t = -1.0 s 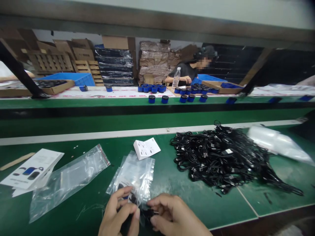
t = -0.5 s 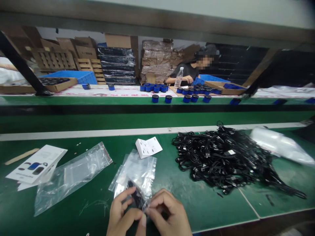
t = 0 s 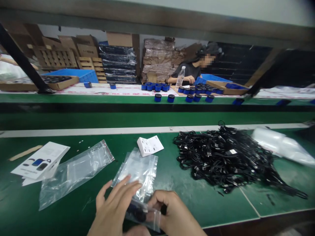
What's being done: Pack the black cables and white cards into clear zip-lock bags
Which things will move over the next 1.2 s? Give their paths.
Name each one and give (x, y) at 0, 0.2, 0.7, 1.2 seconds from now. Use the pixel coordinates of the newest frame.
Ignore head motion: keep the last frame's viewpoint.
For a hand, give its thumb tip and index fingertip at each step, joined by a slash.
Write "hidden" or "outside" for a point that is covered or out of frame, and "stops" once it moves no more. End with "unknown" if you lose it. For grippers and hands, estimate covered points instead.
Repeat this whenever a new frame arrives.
clear zip-lock bag: (143, 214) (147, 220) (150, 216) (142, 217)
coiled black cable: (139, 212) (141, 227) (140, 223) (139, 221)
left hand: (144, 214)/(143, 191) (144, 214)/(133, 228) (145, 204)/(142, 216) (139, 197)/(140, 201)
right hand: (147, 218)/(145, 217) (151, 212)/(145, 212) (159, 208)/(154, 200) (150, 209)/(157, 214)

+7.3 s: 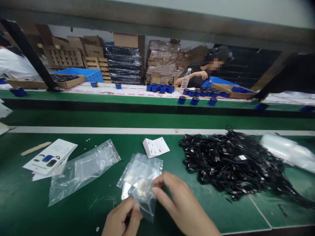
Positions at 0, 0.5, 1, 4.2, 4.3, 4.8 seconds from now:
clear zip-lock bag: (143, 199) (135, 187) (128, 178) hidden (139, 190) (138, 194)
white printed card: hidden hidden (164, 157) hidden (130, 189) (134, 190)
coiled black cable: hidden hidden hidden (200, 166) (172, 191) (158, 201)
right hand: (156, 182)/(153, 181) (148, 143)/(149, 136) (162, 154)/(159, 159) (200, 168)/(199, 164) (184, 191)/(179, 187) (170, 213)/(161, 206)

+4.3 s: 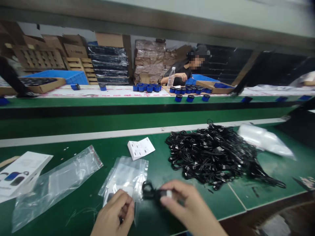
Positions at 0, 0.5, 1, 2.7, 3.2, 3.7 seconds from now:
clear zip-lock bag: (121, 197) (121, 201) (127, 201) (131, 229) (129, 224) (135, 227)
white printed card: (111, 198) (116, 198) (119, 197) hidden (131, 233) (139, 232)
coiled black cable: (155, 193) (142, 204) (136, 203) (123, 228) (126, 233) (133, 231)
left hand: (132, 200)/(131, 214) (132, 206)/(134, 212) (130, 212)/(135, 217) unknown
right hand: (166, 191)/(162, 187) (154, 215)/(145, 209) (145, 214)/(143, 212) (138, 224)/(142, 229) (138, 213)/(145, 223) (144, 204)/(146, 216)

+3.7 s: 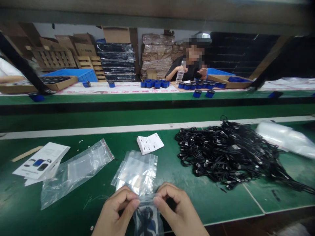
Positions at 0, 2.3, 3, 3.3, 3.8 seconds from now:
clear zip-lock bag: hidden (136, 183) (127, 184) (127, 189) (132, 187)
left hand: (141, 196)/(139, 210) (134, 195)/(128, 182) (134, 182)/(134, 189) (129, 183)/(125, 180) (139, 197)/(138, 204)
right hand: (155, 196)/(157, 208) (133, 207)/(131, 195) (149, 188)/(150, 174) (144, 193)/(145, 205) (138, 208)/(141, 214)

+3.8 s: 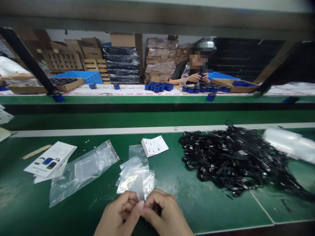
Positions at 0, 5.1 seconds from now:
clear zip-lock bag: (138, 189) (147, 197)
right hand: (143, 210)/(146, 217) (157, 206)/(155, 219)

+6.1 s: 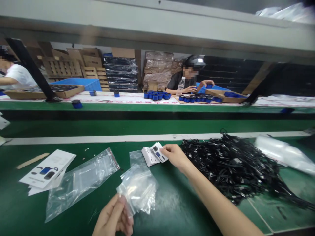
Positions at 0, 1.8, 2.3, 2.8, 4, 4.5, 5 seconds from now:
clear zip-lock bag: (135, 190) (140, 196) (141, 195) (142, 195) (143, 202) (147, 203) (148, 221)
white printed card: (159, 153) hidden hidden hidden (138, 200) (138, 200) (140, 219)
coiled black cable: hidden hidden hidden (184, 148) (155, 206) (146, 206) (141, 228)
right hand: (159, 148)/(159, 154) (160, 211)/(157, 206) (172, 184)/(173, 193) (177, 148)/(181, 150) (162, 215)/(161, 214) (156, 214)/(154, 197) (158, 219)/(152, 225)

